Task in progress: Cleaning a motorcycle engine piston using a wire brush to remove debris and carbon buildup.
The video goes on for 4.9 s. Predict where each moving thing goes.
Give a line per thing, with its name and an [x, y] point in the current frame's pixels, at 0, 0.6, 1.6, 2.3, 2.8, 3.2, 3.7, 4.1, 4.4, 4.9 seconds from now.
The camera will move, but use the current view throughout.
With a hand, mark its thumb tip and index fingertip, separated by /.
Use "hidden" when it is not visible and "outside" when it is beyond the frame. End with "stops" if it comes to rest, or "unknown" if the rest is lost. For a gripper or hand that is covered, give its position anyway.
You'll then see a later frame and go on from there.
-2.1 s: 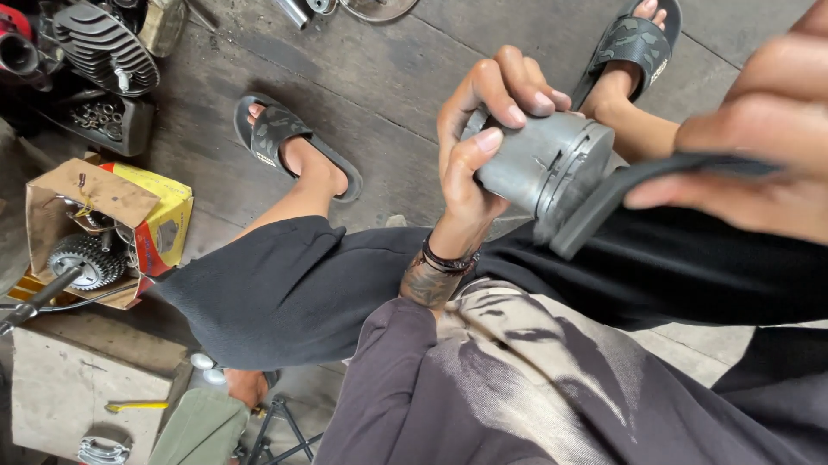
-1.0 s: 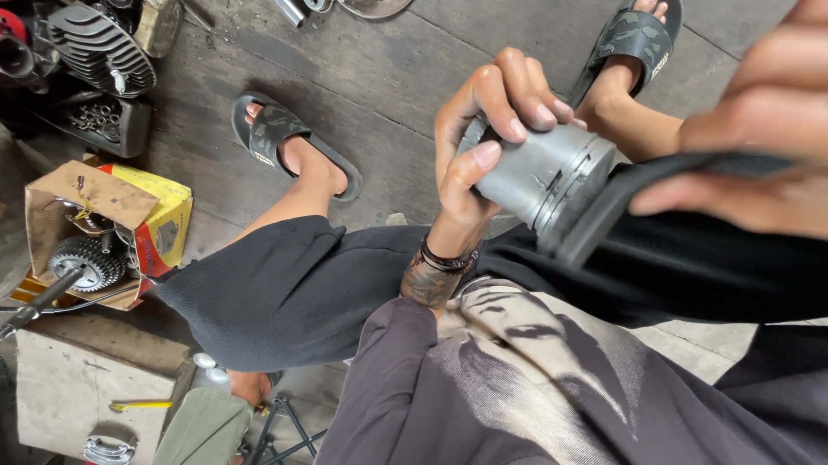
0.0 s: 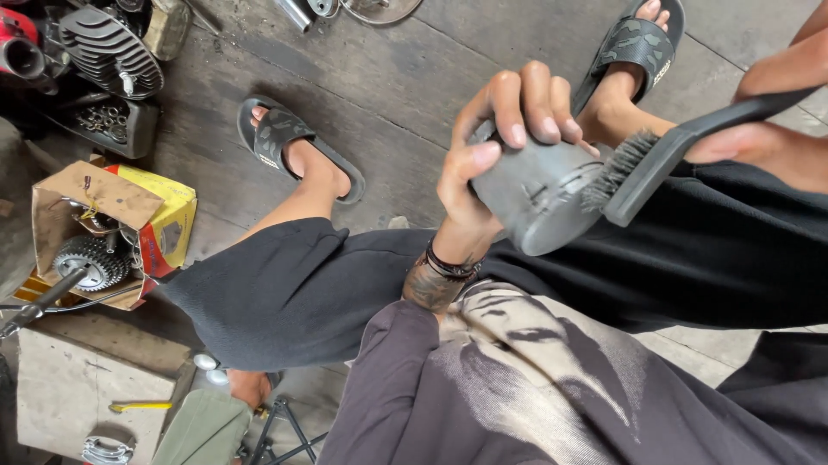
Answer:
silver metal piston: [538, 187] [527, 157] [536, 137] [567, 147] [558, 145] [579, 167] [578, 198] [582, 203] [573, 207] [536, 174]
black-handled wire brush: [699, 129] [677, 123] [679, 168] [694, 158] [675, 167] [704, 149] [705, 113] [693, 97] [672, 115] [649, 75]
left hand: [488, 147]/[509, 142] [467, 104]/[490, 103] [500, 141]/[504, 122] [557, 162]/[559, 146] [547, 155]/[552, 140] [566, 173]/[570, 160] [561, 206]/[570, 196] [551, 209]/[562, 200] [543, 204]/[559, 196] [469, 147]/[491, 136]
right hand: [706, 156]/[726, 111] [668, 163]/[720, 111] [668, 194]/[729, 150] [697, 182]/[720, 152] [666, 183]/[714, 178] [696, 189]/[747, 153] [700, 158]/[726, 122] [677, 143]/[692, 121] [663, 153]/[688, 135] [647, 97]/[666, 85]

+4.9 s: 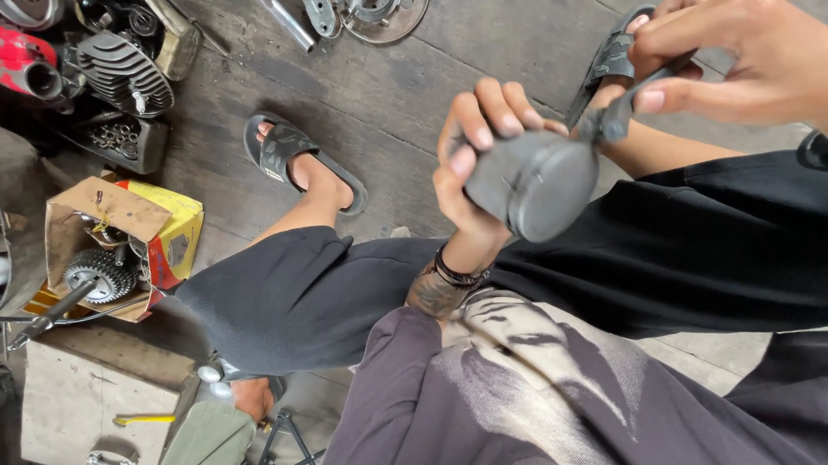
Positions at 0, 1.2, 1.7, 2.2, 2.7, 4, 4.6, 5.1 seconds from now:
silver metal piston: [532, 183] [573, 91] [588, 101] [562, 112] [556, 121] [535, 140] [533, 135] [545, 130]
black-handled wire brush: [640, 88] hidden [735, 48] [745, 80] [749, 73] hidden hidden [716, 85]
left hand: [467, 158]/[488, 147] [507, 80]/[581, 70] [514, 97]/[611, 73] [486, 126]/[541, 56] [490, 128]/[603, 31] [470, 137]/[560, 16] [476, 134]/[586, 55] [495, 139]/[585, 59]

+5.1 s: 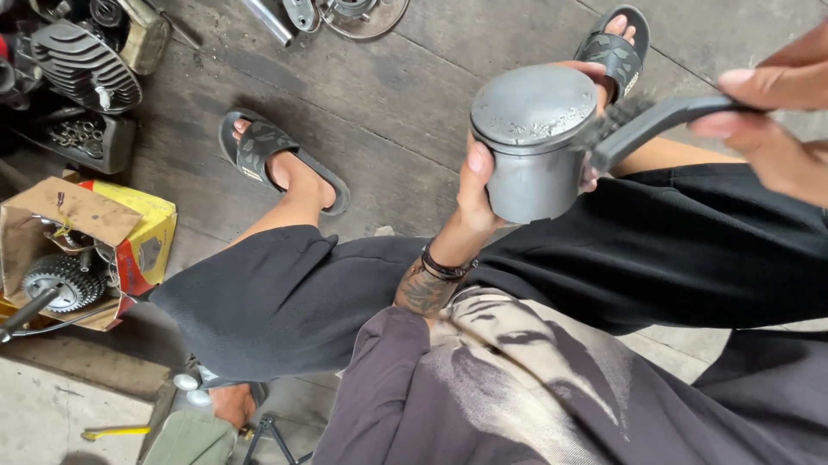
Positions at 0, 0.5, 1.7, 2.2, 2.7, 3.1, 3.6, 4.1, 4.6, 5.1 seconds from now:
silver metal piston: [533, 142] [563, 136] [544, 141] [514, 110] outside [580, 8] outside outside outside [479, 19]
black-handled wire brush: [686, 110] [714, 109] [741, 91] [674, 49] outside [765, 16] outside [553, 64] [563, 66] [644, 10]
left hand: [486, 148]/[572, 77] [537, 161]/[583, 80] [527, 186]/[555, 71] [437, 100]/[515, 2] unknown
right hand: [698, 130]/[712, 103] [724, 126]/[750, 92] [755, 96]/[778, 61] [622, 82]/[672, 64] outside [692, 39]/[749, 17] outside [615, 89]/[589, 64] [646, 75]/[601, 56] outside/[692, 14]

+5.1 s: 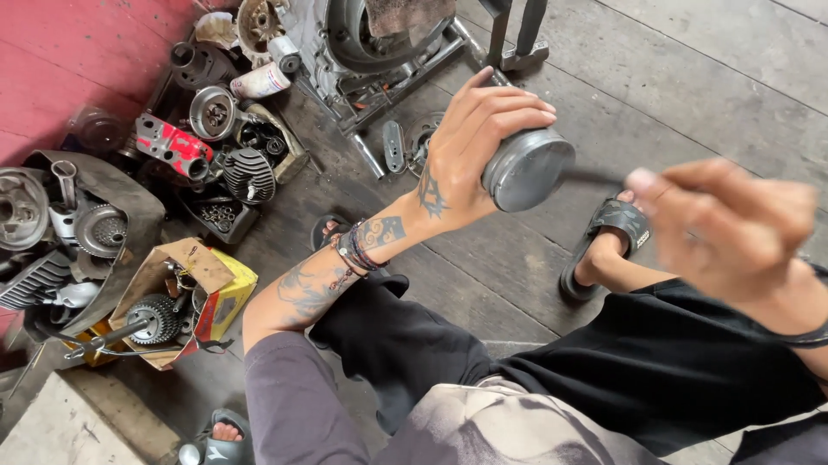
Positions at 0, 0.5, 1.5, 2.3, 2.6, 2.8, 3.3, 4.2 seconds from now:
silver metal piston: [527, 169] [521, 173] [518, 165] [540, 179] [552, 192] [545, 177] [508, 104] [547, 141]
black-handled wire brush: [615, 178] [565, 228] [608, 199] [613, 191] [695, 141] [711, 182] [715, 116] [637, 128]
left hand: [554, 164]/[548, 119] [545, 164]/[544, 129] [540, 203]/[540, 114] [566, 193]/[562, 131] [579, 190]/[578, 141] [561, 179]/[572, 121] [544, 166]/[529, 37] [565, 177]/[564, 55]
right hand: [644, 172]/[638, 180] [606, 224]/[576, 226] [645, 200]/[645, 189] [632, 201]/[634, 188] [699, 148]/[715, 138] [704, 186]/[718, 167] [701, 129]/[735, 111] [648, 134]/[663, 128]

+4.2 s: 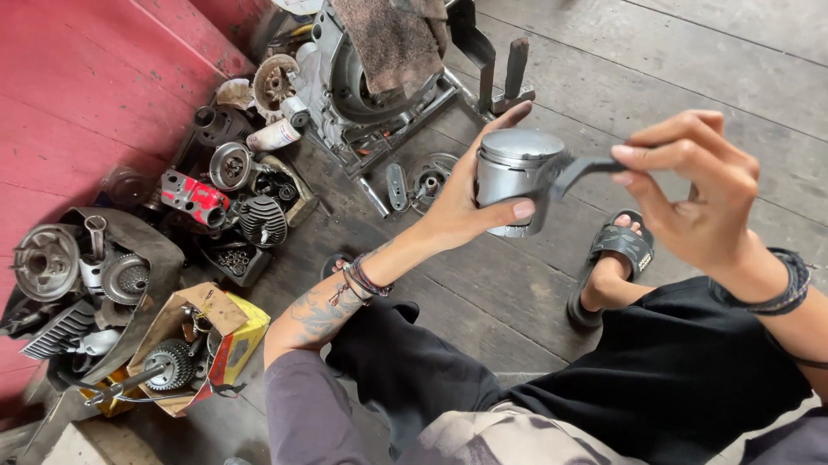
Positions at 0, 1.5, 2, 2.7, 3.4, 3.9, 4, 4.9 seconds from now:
silver metal piston: [517, 181] [518, 179] [491, 163] [487, 163] [489, 171] [486, 172] [490, 174] [488, 162]
black-handled wire brush: [598, 165] [584, 171] [647, 138] [566, 171] [580, 156] [567, 174] [562, 181] [577, 161]
left hand: [535, 212]/[526, 108] [534, 218]/[515, 110] [506, 192]/[521, 120] [461, 148]/[516, 102] [469, 168]/[503, 93] [453, 146]/[515, 114] [453, 143]/[515, 116] [453, 138]/[476, 84]
right hand: [610, 170]/[620, 165] [605, 172]/[601, 159] [641, 148]/[663, 127] [569, 173]/[578, 175] [574, 158]/[589, 170] [559, 177]/[579, 192] [559, 175]/[581, 193] [573, 158]/[594, 177]

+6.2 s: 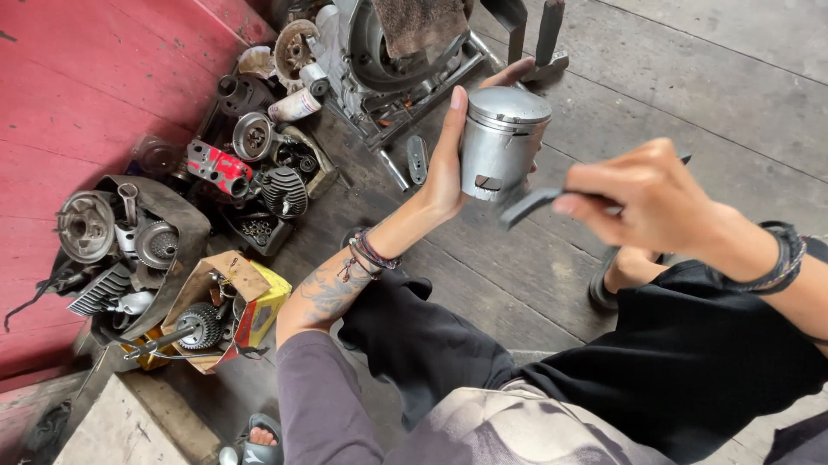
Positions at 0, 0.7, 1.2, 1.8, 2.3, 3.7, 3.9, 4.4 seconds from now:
silver metal piston: [502, 143] [506, 135] [516, 146] [521, 148] [510, 151] [500, 138] [495, 132] [486, 126]
black-handled wire brush: [576, 195] [577, 174] [585, 183] [581, 195] [578, 199] [577, 203] [561, 179] [555, 205]
left hand: [460, 91]/[525, 62] [450, 101]/[531, 71] [488, 117]/[533, 76] [508, 128]/[530, 84] [502, 132]/[535, 95] [487, 118]/[537, 78] [488, 121]/[521, 65] [494, 132]/[495, 57]
right hand: [560, 199]/[584, 209] [569, 170]/[599, 189] [569, 186]/[609, 204] [566, 190]/[599, 205] [566, 198]/[591, 207] [563, 207]/[584, 212] [563, 185]/[572, 213] [549, 192]/[555, 225]

